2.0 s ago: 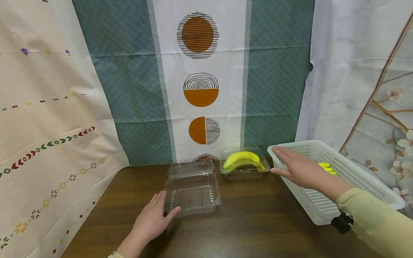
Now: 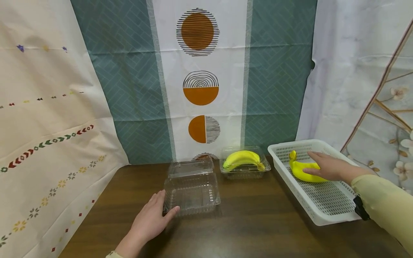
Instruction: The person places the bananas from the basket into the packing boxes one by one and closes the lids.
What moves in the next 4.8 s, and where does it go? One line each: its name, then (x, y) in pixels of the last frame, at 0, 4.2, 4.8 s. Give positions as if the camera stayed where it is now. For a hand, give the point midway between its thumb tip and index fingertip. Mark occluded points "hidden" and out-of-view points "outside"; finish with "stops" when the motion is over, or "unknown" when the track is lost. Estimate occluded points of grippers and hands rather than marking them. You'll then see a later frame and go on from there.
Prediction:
bunch of yellow bananas: (307, 171) hidden (295, 158)

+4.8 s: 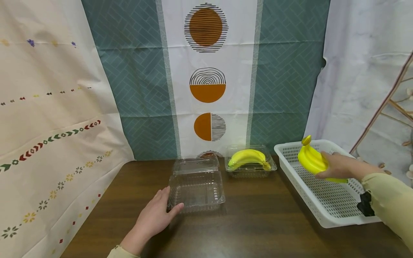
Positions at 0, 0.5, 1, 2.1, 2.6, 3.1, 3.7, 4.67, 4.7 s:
bunch of yellow bananas: (314, 162) (313, 157) (312, 153) (291, 149) (279, 151) (262, 152) (245, 154) (213, 170) (211, 170)
right hand: (318, 166) (318, 159) (315, 156) (293, 151) (281, 153) (265, 154) (248, 156) (215, 170) (214, 171)

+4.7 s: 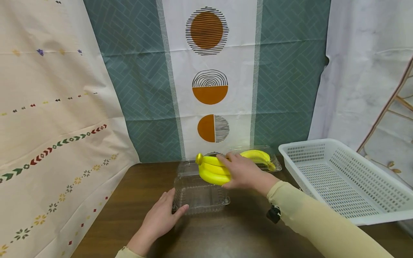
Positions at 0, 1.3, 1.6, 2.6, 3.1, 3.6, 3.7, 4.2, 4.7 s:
bunch of yellow bananas: (215, 171) (201, 183) stops
left hand: (178, 198) (179, 198) (179, 197) (178, 197) (177, 188) (177, 177) (177, 175) (177, 171) (178, 169)
right hand: (218, 172) (204, 183) (203, 180) (205, 179) (211, 173) (213, 170) stops

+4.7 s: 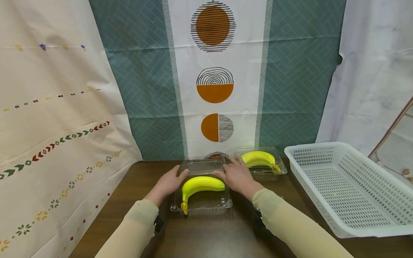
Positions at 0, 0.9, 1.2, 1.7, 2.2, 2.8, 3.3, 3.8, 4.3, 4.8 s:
left hand: (180, 169) (178, 162) (177, 160) (174, 158) (175, 162) (171, 167) (170, 176) (171, 180) (175, 188) (177, 193)
right hand: (218, 171) (218, 164) (218, 160) (221, 156) (223, 155) (225, 160) (226, 166) (225, 173) (225, 182) (225, 189)

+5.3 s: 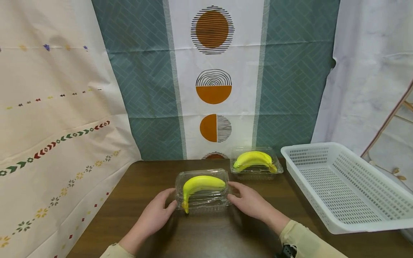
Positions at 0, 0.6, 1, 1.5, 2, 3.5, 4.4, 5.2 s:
left hand: (174, 196) (172, 199) (171, 207) (169, 210) (169, 211) (172, 202) (184, 203) (186, 206)
right hand: (225, 190) (230, 199) (233, 204) (233, 204) (231, 203) (231, 201) (218, 199) (214, 207)

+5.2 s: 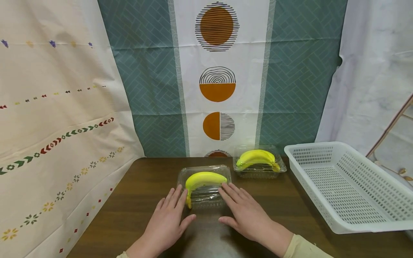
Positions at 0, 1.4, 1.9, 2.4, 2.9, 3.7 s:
bunch of yellow bananas: (205, 179) (206, 169) (206, 166) (206, 163) (207, 160) hidden
clear plastic clamshell box: (205, 186) (206, 175) (206, 172) (207, 168) (208, 165) hidden
left hand: (189, 203) (190, 188) (190, 184) (191, 179) (193, 175) unknown
right hand: (217, 204) (215, 190) (215, 185) (215, 181) (216, 177) unknown

